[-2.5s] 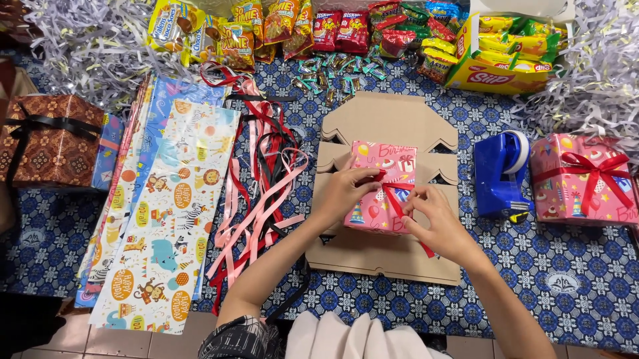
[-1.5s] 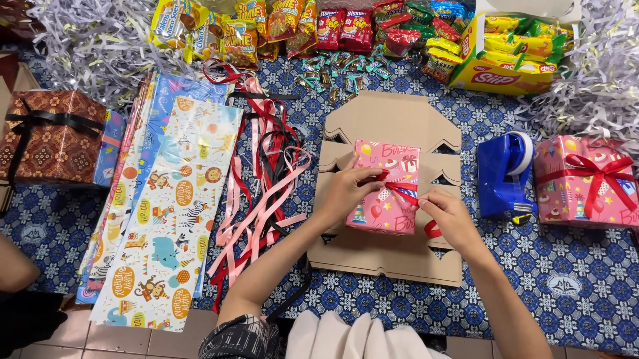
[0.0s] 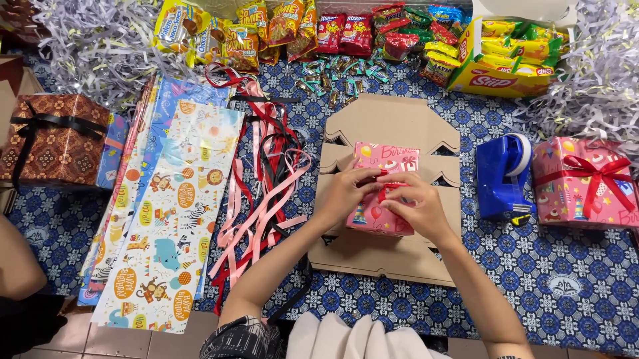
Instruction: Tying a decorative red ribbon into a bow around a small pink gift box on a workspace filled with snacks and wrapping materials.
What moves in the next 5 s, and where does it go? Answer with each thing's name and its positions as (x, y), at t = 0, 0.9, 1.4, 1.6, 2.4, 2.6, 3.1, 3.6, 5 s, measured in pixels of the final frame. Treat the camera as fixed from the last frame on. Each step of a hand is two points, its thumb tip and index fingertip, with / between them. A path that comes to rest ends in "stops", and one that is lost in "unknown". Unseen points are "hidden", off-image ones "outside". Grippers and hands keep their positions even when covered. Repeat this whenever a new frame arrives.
red satin ribbon: (386, 183) (387, 172) (384, 166) (385, 165) (384, 165) (382, 166) (381, 170) stops
left hand: (382, 188)/(379, 175) (374, 173)/(385, 169) (373, 169)/(381, 158) (375, 169)/(379, 159) (377, 170)/(381, 161) (375, 168)/(374, 153) (376, 168)/(380, 164) (370, 173)/(379, 172) (380, 169)/(378, 163)
right hand: (378, 204)/(382, 200) (396, 168)/(396, 172) (388, 175)/(387, 167) (388, 173)/(387, 165) (386, 173)/(388, 163) (385, 170)/(396, 158) (378, 177)/(387, 158) (377, 175)/(384, 166) (380, 181)/(385, 174)

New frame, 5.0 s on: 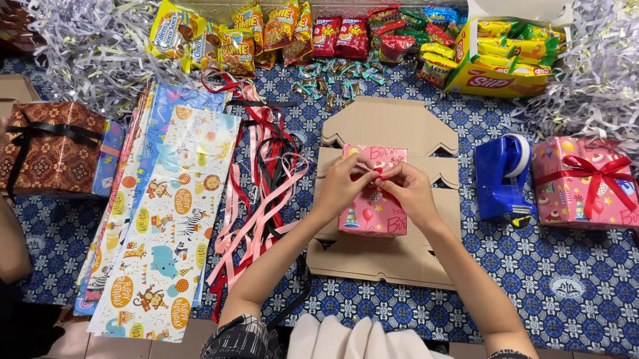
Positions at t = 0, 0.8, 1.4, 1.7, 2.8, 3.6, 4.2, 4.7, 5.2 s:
red satin ribbon: (378, 177) (380, 182) (382, 189) (380, 189) (379, 179) (376, 180) (374, 183) (375, 185) (377, 189)
left hand: (377, 173)/(375, 167) (368, 178)/(376, 176) (377, 175)/(372, 183) (375, 193)/(371, 184) (361, 171)/(364, 171) (350, 183)/(349, 176) (347, 183)/(344, 177) (344, 187)/(344, 182) (344, 190)/(345, 184)
right hand: (377, 185)/(382, 177) (379, 179)/(384, 174) (380, 179)/(384, 174) (378, 179)/(381, 175) (393, 179)/(399, 175) (404, 180)/(402, 180) (402, 187)/(403, 183) (412, 194)/(406, 188) (410, 213)/(408, 201)

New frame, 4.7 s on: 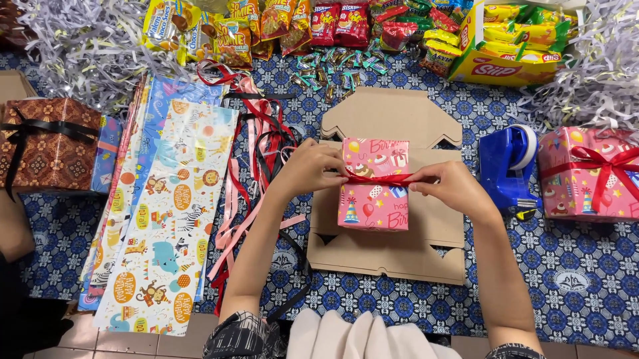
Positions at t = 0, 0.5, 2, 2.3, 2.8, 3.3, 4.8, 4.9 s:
red satin ribbon: (376, 179) (378, 183) (373, 177) (374, 179) (375, 178) (376, 176) (363, 176) (363, 176)
left hand: (345, 182)/(344, 177) (344, 185)/(346, 178) (353, 180)/(364, 171) (354, 182)/(365, 169) (350, 185)/(350, 175) (350, 181)/(347, 172) (344, 185)/(339, 182) (345, 185)/(338, 181)
right hand: (415, 188)/(408, 182) (412, 208)/(410, 195) (377, 195)/(387, 169) (379, 190)/(385, 168) (403, 183)/(399, 176) (401, 179)/(398, 167) (374, 177)/(376, 174) (373, 177)/(376, 174)

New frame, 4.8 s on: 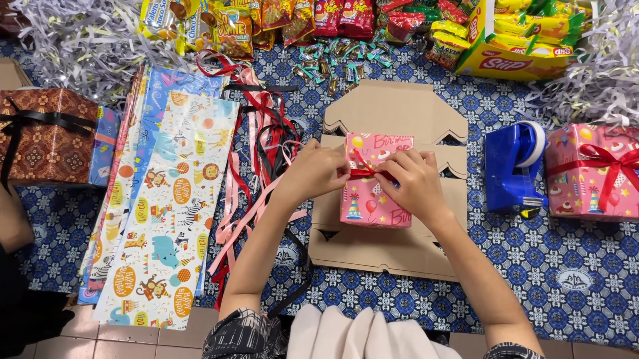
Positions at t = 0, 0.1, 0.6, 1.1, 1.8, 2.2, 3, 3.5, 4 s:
red satin ribbon: (366, 172) (366, 172) (378, 173) (381, 173) (381, 175) (391, 175) (380, 166) (382, 161) (383, 155)
left hand: (346, 180)/(341, 177) (347, 180)/(340, 177) (352, 171)/(342, 167) (362, 168)/(359, 155) (362, 166)/(360, 160) (381, 172)/(380, 166) (360, 164)/(357, 156) (371, 152)/(369, 144) (379, 148)/(373, 144)
right hand: (377, 173)/(380, 170) (376, 173)/(379, 170) (403, 157)/(402, 149) (415, 163)/(413, 157) (410, 181)/(408, 161) (400, 182)/(399, 166) (404, 173)/(400, 150) (387, 152)/(385, 143) (389, 150)/(380, 142)

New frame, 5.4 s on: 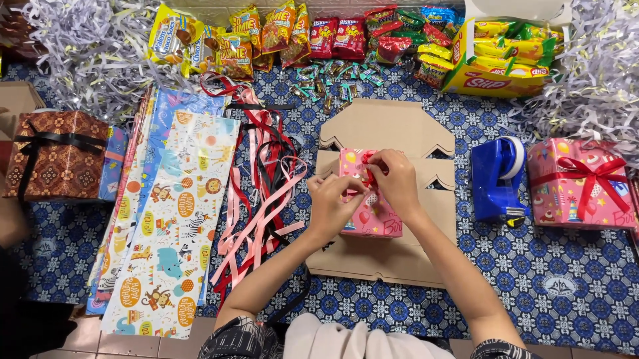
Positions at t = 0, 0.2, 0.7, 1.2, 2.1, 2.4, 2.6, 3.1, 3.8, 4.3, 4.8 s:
left hand: (365, 193)/(365, 190) (376, 204)/(370, 200) (354, 154)/(356, 141) (371, 176)/(374, 161) (371, 172)/(367, 167) (368, 174)/(366, 166) (370, 172)/(368, 165) (367, 162)/(364, 155) (370, 157)/(368, 152) (370, 158)/(368, 151) (360, 152)/(364, 137)
right hand: (368, 167)/(371, 162) (368, 166)/(370, 163) (369, 165)/(371, 161) (385, 164)/(384, 157) (362, 192)/(357, 186) (357, 193)/(354, 183) (362, 192)/(358, 191) (372, 202)/(366, 204) (370, 206)/(367, 206) (367, 206)/(363, 208) (375, 212)/(362, 201)

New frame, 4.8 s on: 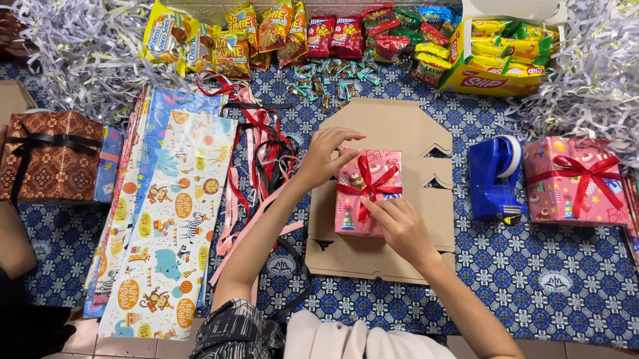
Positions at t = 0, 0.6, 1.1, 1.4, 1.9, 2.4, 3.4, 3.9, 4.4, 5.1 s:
red satin ribbon: (369, 188) (374, 190) (374, 180) (377, 179) (376, 179) (381, 181) (372, 182) (372, 184) (366, 185) (363, 182)
left hand: (360, 153)/(364, 137) (363, 194)/(374, 187) (360, 194)/(371, 169) (359, 187)/(369, 171) (359, 188)/(369, 172) (373, 182)/(375, 179) (352, 182)/(350, 175) (351, 195)/(350, 189) (363, 178)/(357, 162) (357, 175)/(356, 167)
right hand: (375, 212)/(362, 202) (392, 194)/(388, 187) (385, 190)/(384, 180) (409, 170)/(402, 163) (393, 180)/(388, 175) (388, 190)/(388, 187) (413, 183)/(410, 183) (386, 194)/(387, 192) (380, 185)/(381, 180) (367, 186)/(371, 181)

